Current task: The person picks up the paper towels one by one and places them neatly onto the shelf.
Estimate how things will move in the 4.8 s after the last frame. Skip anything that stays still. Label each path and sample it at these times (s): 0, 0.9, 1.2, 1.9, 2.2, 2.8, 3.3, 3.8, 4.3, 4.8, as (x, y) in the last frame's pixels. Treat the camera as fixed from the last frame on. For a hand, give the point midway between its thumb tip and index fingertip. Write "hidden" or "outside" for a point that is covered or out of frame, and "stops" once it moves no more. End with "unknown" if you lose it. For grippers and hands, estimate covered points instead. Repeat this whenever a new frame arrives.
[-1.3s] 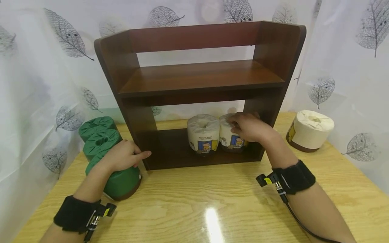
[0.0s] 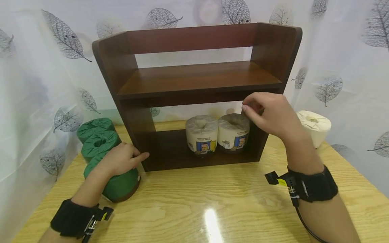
white wrapped paper roll: (312, 129) (312, 129) (312, 129) (312, 129) (312, 129) (297, 135) (292, 134) (280, 135) stops
right hand: (245, 107) (316, 71) (317, 72) (298, 94) (295, 105) (294, 117) (288, 121) (270, 126) stops

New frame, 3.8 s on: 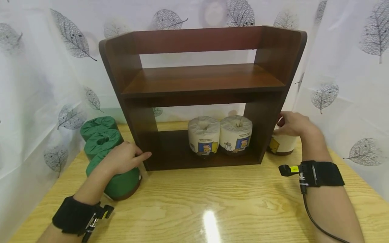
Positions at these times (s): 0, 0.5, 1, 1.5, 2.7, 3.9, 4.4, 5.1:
white wrapped paper roll: (284, 136) (282, 137) (283, 137) (284, 136) (291, 102) (364, 58) (347, 65) hidden
right hand: (273, 128) (270, 126) (272, 127) (270, 122) (297, 100) outside unknown

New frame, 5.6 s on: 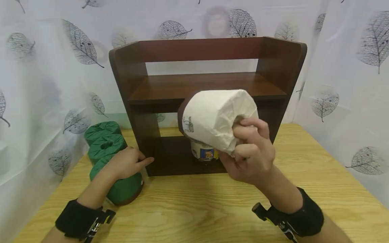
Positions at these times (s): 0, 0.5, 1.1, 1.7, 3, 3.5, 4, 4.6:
white wrapped paper roll: (218, 121) (191, 140) (176, 144) (172, 150) (168, 145) (169, 142) stops
left hand: (145, 166) (145, 167) (144, 167) (137, 142) (134, 118) stops
right hand: (231, 150) (198, 164) (181, 165) (173, 159) (159, 145) (161, 141) (163, 139) (166, 144)

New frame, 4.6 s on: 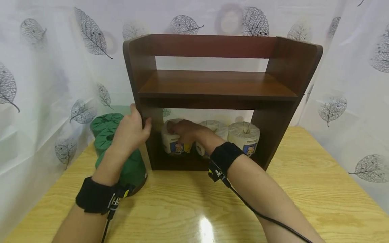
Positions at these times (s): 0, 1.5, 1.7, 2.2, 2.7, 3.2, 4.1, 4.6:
left hand: (141, 111) (141, 112) (141, 112) (141, 112) (141, 111) (142, 111) (144, 111) (142, 127)
right hand: (172, 140) (172, 130) (179, 129) (200, 127) (228, 117) (267, 99) (316, 79) (305, 85)

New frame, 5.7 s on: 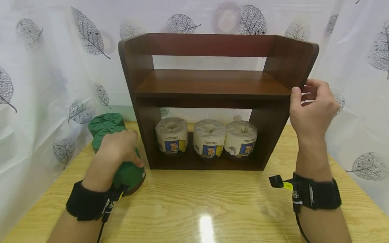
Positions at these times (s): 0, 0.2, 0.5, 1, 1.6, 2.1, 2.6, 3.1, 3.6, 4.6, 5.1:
green wrapped paper roll: (124, 169) (125, 169) (127, 167) (128, 167) (127, 159) (120, 141) (110, 124) (99, 115) (109, 108) (154, 71) (172, 55)
left hand: (138, 156) (140, 157) (140, 154) (137, 156) (133, 150) (117, 141) (106, 138) (101, 137) (111, 141) (157, 95) (173, 72)

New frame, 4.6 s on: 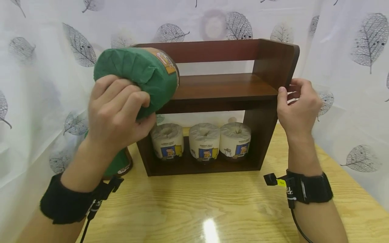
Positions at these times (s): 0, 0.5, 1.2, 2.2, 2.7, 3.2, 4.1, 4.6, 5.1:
green wrapped paper roll: (138, 79) (154, 64) (158, 64) (160, 67) (160, 67) (157, 68) (159, 66) stops
left hand: (143, 102) (158, 79) (168, 53) (169, 46) (171, 35) (173, 47) (163, 51) (155, 51) (160, 32)

